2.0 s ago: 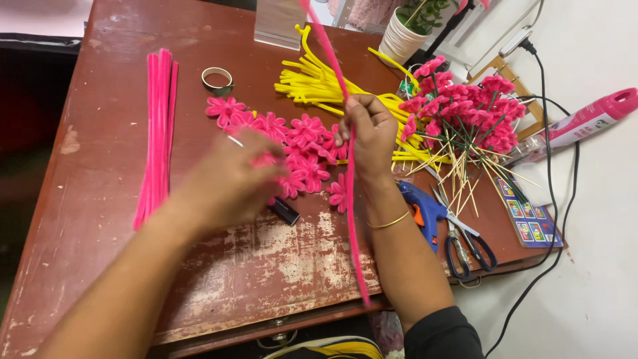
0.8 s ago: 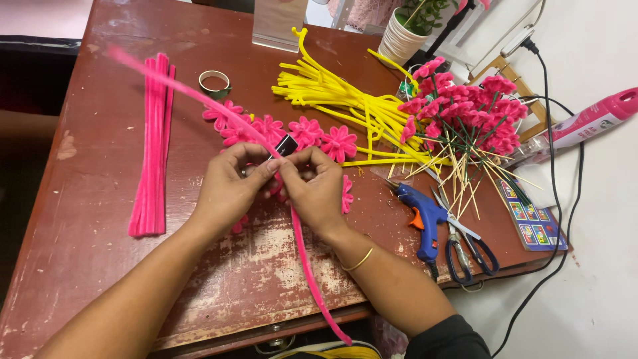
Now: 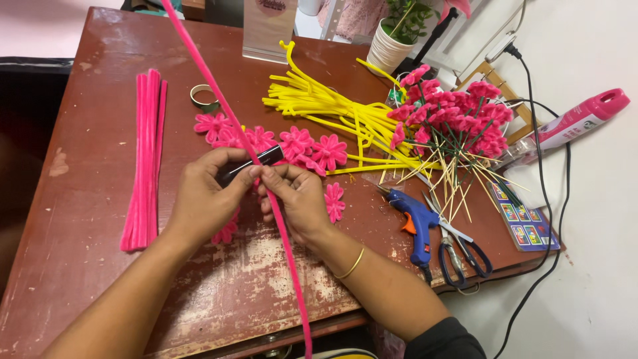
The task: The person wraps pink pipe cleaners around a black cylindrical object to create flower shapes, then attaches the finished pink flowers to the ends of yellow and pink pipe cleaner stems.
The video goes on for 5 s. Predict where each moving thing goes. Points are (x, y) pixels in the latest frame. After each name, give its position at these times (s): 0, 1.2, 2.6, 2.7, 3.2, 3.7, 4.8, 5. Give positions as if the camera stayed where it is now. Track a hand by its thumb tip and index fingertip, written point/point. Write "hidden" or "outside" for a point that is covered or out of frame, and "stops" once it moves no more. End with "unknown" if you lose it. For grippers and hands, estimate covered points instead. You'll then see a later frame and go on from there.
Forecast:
long pink pipe cleaner: (261, 172) (257, 180) (241, 168) (240, 166) (246, 167) (254, 173) (255, 169) (250, 165)
black lighter-like cylinder: (249, 165) (246, 168) (232, 158) (228, 155) (232, 157) (241, 163) (248, 164) (237, 158)
left hand: (260, 168)/(256, 156) (256, 168)/(254, 161) (235, 160)/(227, 147) (231, 155)/(222, 144) (242, 157)/(233, 142) (252, 166)/(251, 151) (257, 166)/(247, 149) (242, 159)/(231, 143)

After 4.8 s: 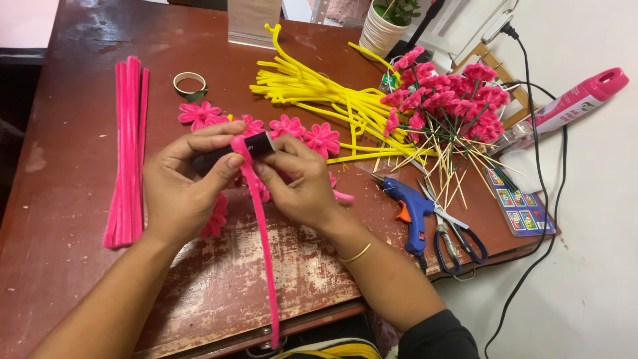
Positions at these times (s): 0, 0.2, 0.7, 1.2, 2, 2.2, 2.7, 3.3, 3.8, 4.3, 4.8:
long pink pipe cleaner: (243, 158) (238, 154) (245, 164) (254, 164) (245, 163) (246, 164) (250, 172) (260, 168) (248, 167) stops
black lighter-like cylinder: (234, 153) (224, 147) (233, 161) (241, 162) (245, 151) (246, 152) (243, 169) (253, 166) (245, 158) stops
left hand: (245, 155)/(234, 138) (230, 148)/(218, 131) (244, 165)/(244, 152) (248, 169)/(242, 150) (250, 164)/(250, 137) (249, 163)/(247, 137) (245, 176)/(249, 157) (257, 173)/(259, 144) (246, 170)/(248, 143) (244, 165)/(246, 140) (239, 166)/(240, 141)
right hand: (256, 163)/(251, 163) (257, 164)/(255, 160) (257, 156)/(262, 157) (273, 157)/(263, 153) (256, 160)/(256, 164) (261, 159)/(257, 163) (261, 164)/(264, 163) (274, 153)/(270, 158) (259, 158)/(257, 149) (263, 157)/(263, 148) (270, 168)/(268, 160)

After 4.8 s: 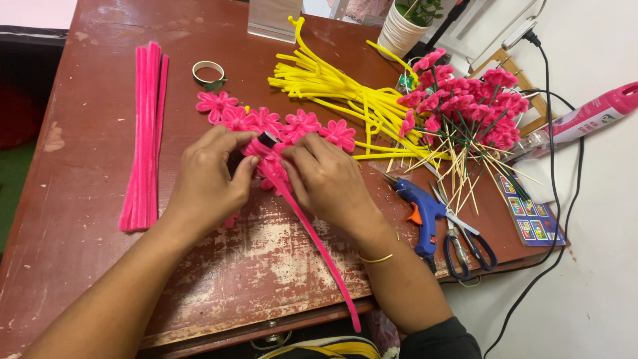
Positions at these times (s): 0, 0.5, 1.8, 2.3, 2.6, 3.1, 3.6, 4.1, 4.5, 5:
long pink pipe cleaner: (264, 160) (262, 149) (278, 172) (283, 175) (283, 171) (285, 172) (285, 175) (279, 161) (276, 160) (273, 159)
black lighter-like cylinder: (260, 147) (250, 133) (261, 175) (269, 173) (269, 170) (264, 177) (264, 178) (268, 159) (275, 155) (273, 145)
left hand: (254, 159)/(257, 134) (249, 146)/(248, 122) (269, 179)/(280, 160) (273, 180)/(290, 157) (270, 179)/(283, 147) (279, 184)/(284, 144) (282, 186)/(287, 157) (272, 165)/(281, 137) (276, 165)/(280, 132) (267, 159)/(263, 129)
right hand: (285, 163)/(284, 155) (284, 150)/(289, 123) (278, 159)/(285, 158) (284, 150)/(288, 147) (289, 144)/(292, 144) (291, 140)/(297, 140) (290, 144)/(296, 144) (294, 138)/(293, 149) (299, 133)/(287, 133) (306, 134)/(299, 138)

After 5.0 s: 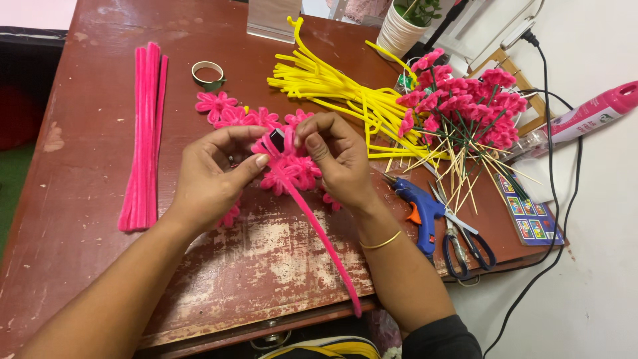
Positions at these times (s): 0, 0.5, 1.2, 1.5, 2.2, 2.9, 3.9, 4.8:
long pink pipe cleaner: (273, 158) (267, 147) (267, 158) (266, 147) (249, 143) (256, 149) (261, 149) (275, 142)
black lighter-like cylinder: (272, 144) (267, 133) (261, 167) (249, 155) (228, 143) (241, 151) (256, 161) (241, 165)
left hand: (267, 158)/(263, 128) (261, 149)/(251, 125) (270, 169)/(264, 139) (258, 153)/(253, 134) (236, 146)/(233, 125) (246, 150)/(242, 128) (269, 164)/(263, 138) (278, 181)/(270, 146)
right hand: (306, 133)/(298, 136) (303, 131)/(297, 137) (270, 165)/(273, 164) (280, 148)/(279, 141) (375, 146)/(375, 106) (293, 187)/(293, 156) (271, 161)/(265, 160) (289, 152)/(280, 149)

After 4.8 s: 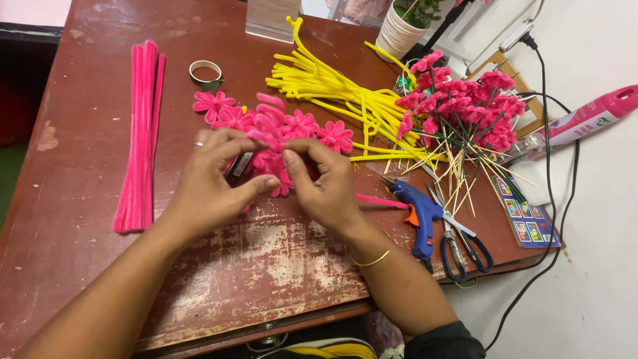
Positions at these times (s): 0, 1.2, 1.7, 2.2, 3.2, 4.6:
long pink pipe cleaner: (274, 143) (234, 157) (235, 165) (287, 140) (265, 181) (236, 195)
left hand: (277, 182)/(268, 147) (2, 88)/(11, 53) unknown
right hand: (288, 153)/(278, 150) (272, 179)/(262, 168) (273, 179)/(259, 171) (302, 157)/(296, 143) (267, 194)/(258, 188) (246, 208)/(239, 211)

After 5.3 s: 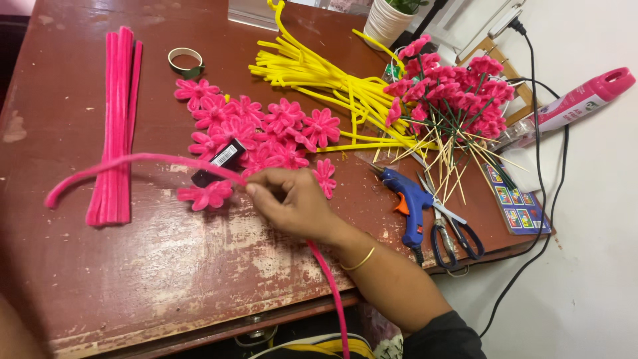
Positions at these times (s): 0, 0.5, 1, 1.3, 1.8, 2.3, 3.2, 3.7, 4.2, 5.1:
long pink pipe cleaner: (242, 181) (271, 142) (273, 141) (276, 145) (278, 141) (269, 157) (275, 186) (254, 152) (250, 158) (264, 163)
black lighter-like cylinder: (218, 164) (218, 164) (223, 157) (223, 152) (224, 139) (252, 163) (269, 185) (249, 148) (244, 148) (255, 160)
right hand: (252, 191)/(240, 190) (271, 146)/(262, 142) (273, 139)/(264, 137) (273, 140)/(270, 131) (278, 139)/(279, 138) (267, 151)/(274, 148) (275, 149)/(276, 145) (267, 156)/(282, 143) (256, 186)/(254, 166) (274, 167)/(272, 151)

